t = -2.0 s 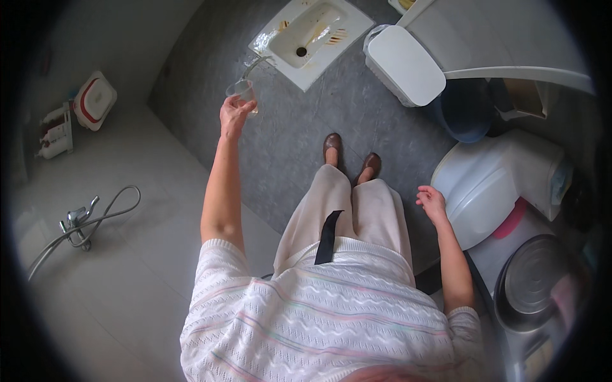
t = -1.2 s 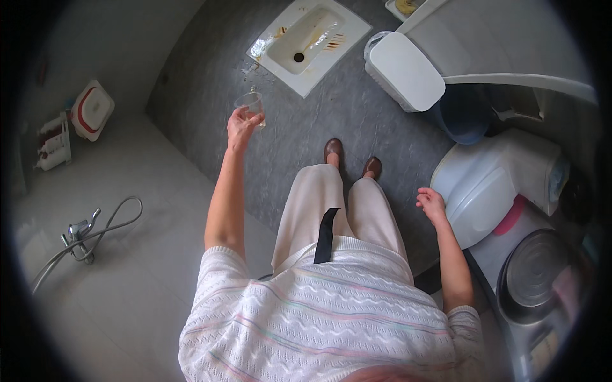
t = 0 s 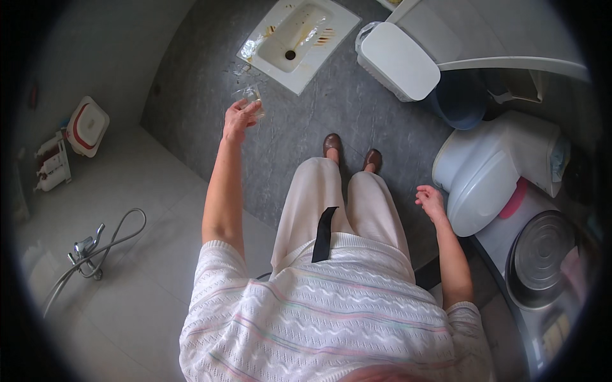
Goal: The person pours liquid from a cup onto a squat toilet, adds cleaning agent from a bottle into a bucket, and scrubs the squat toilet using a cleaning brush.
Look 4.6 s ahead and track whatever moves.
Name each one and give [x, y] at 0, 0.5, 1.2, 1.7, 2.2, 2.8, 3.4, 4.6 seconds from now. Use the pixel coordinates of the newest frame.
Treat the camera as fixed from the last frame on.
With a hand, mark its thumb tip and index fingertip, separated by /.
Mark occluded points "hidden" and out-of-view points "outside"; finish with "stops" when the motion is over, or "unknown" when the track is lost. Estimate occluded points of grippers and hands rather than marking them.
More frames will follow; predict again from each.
clear plastic cup: [251, 103] [230, 85] [272, 113] [421, 195] [474, 211] [494, 196] [500, 203] hidden
left hand: [259, 105]/[250, 102] [246, 85]/[230, 83] [266, 114]/[265, 119] [406, 204]/[407, 178] [415, 205]/[422, 181] [349, 237]/[338, 225] [337, 241]/[328, 232] [272, 203]/[266, 199]
right hand: [420, 195]/[418, 190] [417, 197]/[416, 193] [418, 211]/[416, 206] [438, 232]/[440, 219] [470, 218]/[470, 215] [487, 204]/[491, 200] [476, 226]/[479, 215] [361, 108]/[359, 102]

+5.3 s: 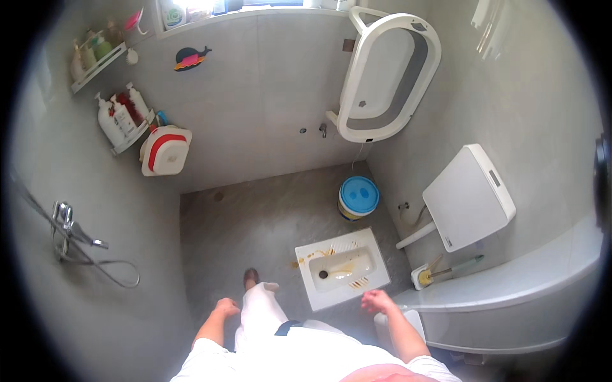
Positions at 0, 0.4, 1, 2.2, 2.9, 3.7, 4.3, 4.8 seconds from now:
white cleaner bottle with green lettering: hidden outside outside [341, 30] [320, 95] [310, 139] [304, 168] [284, 195]
round blue lid: [360, 195] [360, 195] [360, 195] [360, 195] [360, 195] [360, 195] [360, 195] [383, 212]
left hand: [240, 313]/[236, 308] [215, 247]/[214, 244] [231, 211]/[226, 212] [280, 98]/[280, 87] [302, 101]/[315, 98] [292, 145]/[307, 144] [284, 172]/[297, 166] [273, 203]/[272, 195]
right hand: [364, 296]/[363, 295] [372, 159]/[371, 159] outside outside [342, 66]/[344, 68] [345, 138]/[344, 134] [330, 172]/[326, 172] [376, 228]/[374, 236]

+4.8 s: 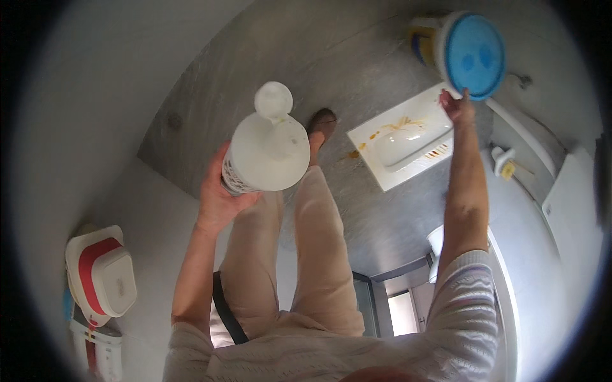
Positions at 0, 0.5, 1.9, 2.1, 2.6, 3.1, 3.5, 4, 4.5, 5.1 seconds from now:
white cleaner bottle with green lettering: [266, 155] [244, 173] [235, 144] [259, 132] [260, 133] [185, 239] [204, 230] [215, 232] [231, 210] [246, 220]
white bucket with yellow and blue label: [432, 46] [383, 47] [245, 110] [257, 135] stops
round blue lid: [475, 56] [432, 58] [289, 136] [285, 133] [285, 135] [186, 217] [170, 142] [158, 89] [148, 102] [148, 102]
left hand: [259, 195]/[235, 152] [241, 211]/[218, 179] [223, 202]/[211, 165] [240, 184]/[231, 139] [237, 194]/[225, 145] [201, 268]/[190, 244] [216, 263]/[200, 236] [222, 266]/[210, 243] [224, 249]/[212, 219] [247, 248]/[240, 228]
right hand: [462, 88]/[453, 90] [415, 93]/[406, 91] [342, 141]/[348, 137] [340, 135]/[348, 131] [343, 144]/[350, 138] [239, 220]/[241, 212] [206, 117]/[214, 119] [195, 41]/[198, 46] [217, 73]/[217, 75] [252, 231]/[257, 224]

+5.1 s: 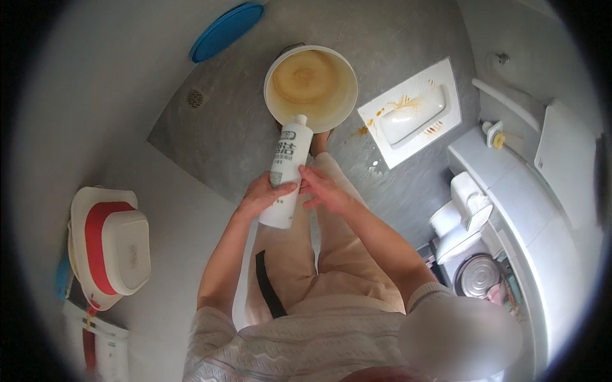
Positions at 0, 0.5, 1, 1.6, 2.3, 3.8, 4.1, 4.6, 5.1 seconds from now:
white cleaner bottle with green lettering: [286, 173] [302, 165] [306, 156] [315, 154] [318, 148] [319, 148] [320, 150] [331, 151] [330, 159]
left hand: [297, 187]/[283, 177] [312, 163]/[304, 169] [312, 153]/[308, 158] [323, 159]/[318, 155] [326, 160]/[315, 148] [329, 165]/[319, 156] [324, 164]/[322, 160] [347, 176]/[323, 153] [343, 175]/[335, 165]
right hand: [305, 168]/[300, 172] [309, 151]/[305, 161] [311, 141]/[309, 147] [329, 137]/[319, 150] [315, 142]/[322, 134] [315, 140]/[317, 141] [320, 139]/[318, 142] [321, 140]/[322, 132] [324, 147]/[322, 148]

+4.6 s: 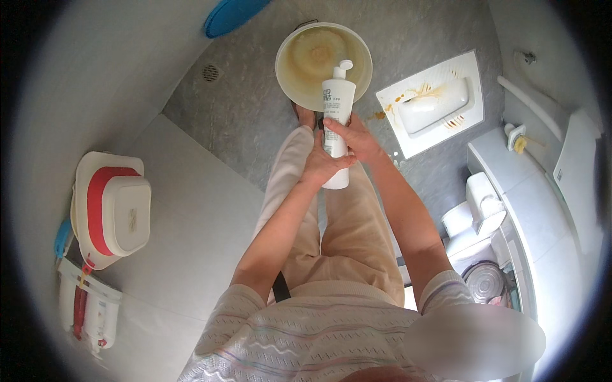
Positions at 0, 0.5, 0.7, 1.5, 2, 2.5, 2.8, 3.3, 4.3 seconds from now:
white cleaner bottle with green lettering: [337, 131] [332, 143] [333, 139] [333, 172] [340, 235] [315, 359] outside [401, 360] [440, 340]
left hand: [351, 158]/[330, 133] [346, 157]/[340, 146] [344, 151]/[338, 142] [343, 162]/[339, 149] [353, 178]/[351, 164] [347, 244]/[303, 194] [351, 266]/[321, 224] [403, 276]/[397, 240] [421, 287]/[433, 276]
right hand: [326, 119]/[330, 112] [330, 126]/[330, 129] [330, 124]/[334, 126] [337, 134]/[332, 130] [343, 147]/[341, 142] [343, 213]/[352, 189] [338, 261]/[354, 226] [383, 276]/[399, 243] [442, 285]/[437, 275]

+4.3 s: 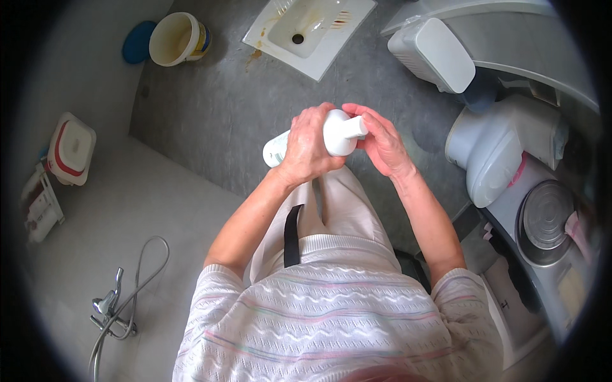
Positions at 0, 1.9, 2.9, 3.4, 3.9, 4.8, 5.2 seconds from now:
white cleaner bottle with green lettering: [314, 139] [519, 166] [530, 165] stops
left hand: [343, 155]/[332, 107] [405, 159]/[405, 143] [310, 193]/[302, 182] [301, 200]/[293, 193] [300, 187]/[290, 180] [297, 184]/[287, 178] [294, 184]/[283, 179]
right hand: [368, 116]/[349, 109] [534, 171]/[538, 175] [459, 146]/[458, 135] [442, 128]/[439, 118] [450, 105]/[446, 95] [447, 109]/[445, 101] [444, 106]/[441, 98]

